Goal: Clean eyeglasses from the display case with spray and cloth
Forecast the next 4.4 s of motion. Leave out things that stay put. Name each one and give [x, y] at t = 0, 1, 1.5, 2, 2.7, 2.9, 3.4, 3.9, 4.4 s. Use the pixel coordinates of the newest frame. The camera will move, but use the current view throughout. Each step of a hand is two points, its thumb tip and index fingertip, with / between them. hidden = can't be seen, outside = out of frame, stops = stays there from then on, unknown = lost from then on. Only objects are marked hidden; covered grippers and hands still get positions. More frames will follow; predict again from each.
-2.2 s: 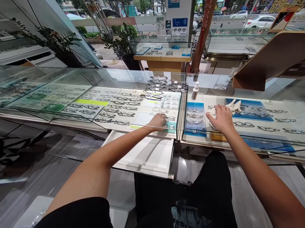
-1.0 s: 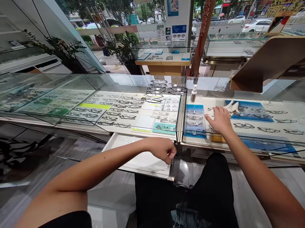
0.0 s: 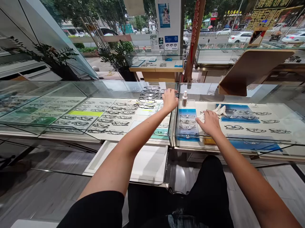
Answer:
thin metal-frame eyeglasses: [168, 96] [169, 97] [158, 134] [159, 136] [164, 116] stops
left hand: [175, 97]/[176, 93] [165, 98]/[166, 99] [152, 134]/[158, 136] [153, 137]/[157, 136] [165, 119]/[165, 115] [163, 119]/[165, 117] [164, 120]/[166, 116] [166, 118]/[166, 114] [163, 120]/[162, 119]

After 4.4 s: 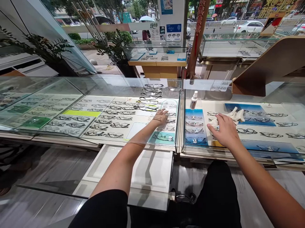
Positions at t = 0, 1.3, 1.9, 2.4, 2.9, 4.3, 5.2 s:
dark wire-frame eyeglasses: [173, 90] [173, 90] [173, 90] [173, 90] [174, 89] [163, 132] [168, 110]
left hand: [167, 121]/[165, 121] [192, 123]/[193, 120] [203, 103]/[191, 91] [176, 95]/[176, 95] [177, 95]/[176, 93] [165, 135]/[165, 125] [171, 111]/[169, 107]

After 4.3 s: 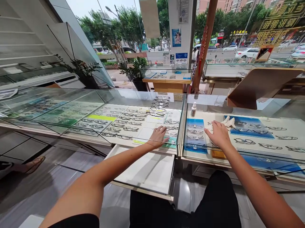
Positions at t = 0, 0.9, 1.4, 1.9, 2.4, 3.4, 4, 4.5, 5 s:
dark wire-frame eyeglasses: [167, 135] [172, 118] stops
black thick-rimmed eyeglasses: [156, 113] [156, 113] [156, 113] [156, 113] [156, 113] hidden [138, 142] [144, 132] [144, 133]
left hand: [169, 137]/[169, 130] [175, 119]/[173, 116] [177, 118]/[174, 116] [166, 142]/[165, 144] [126, 126]/[123, 129] [119, 122]/[111, 120] stops
right hand: [206, 128]/[212, 122] [205, 128]/[211, 122] [205, 128]/[210, 121] [206, 128]/[211, 122] [160, 119]/[162, 119] unknown

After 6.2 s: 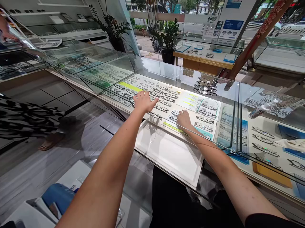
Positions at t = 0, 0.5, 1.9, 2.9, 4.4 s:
black oval-rimmed eyeglasses: [205, 89] [205, 89] [201, 87] [166, 142] [182, 107]
right hand: [178, 119]/[178, 118] [176, 122]/[175, 122] [204, 90]/[205, 90] [173, 143]/[171, 147] [186, 109]/[184, 109]

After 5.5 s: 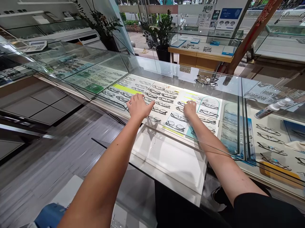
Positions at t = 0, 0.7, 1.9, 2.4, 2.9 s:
right hand: [185, 110]/[184, 109] [184, 110]/[184, 109] [185, 107]/[184, 108] [175, 160]/[169, 163] [209, 86]/[210, 87]

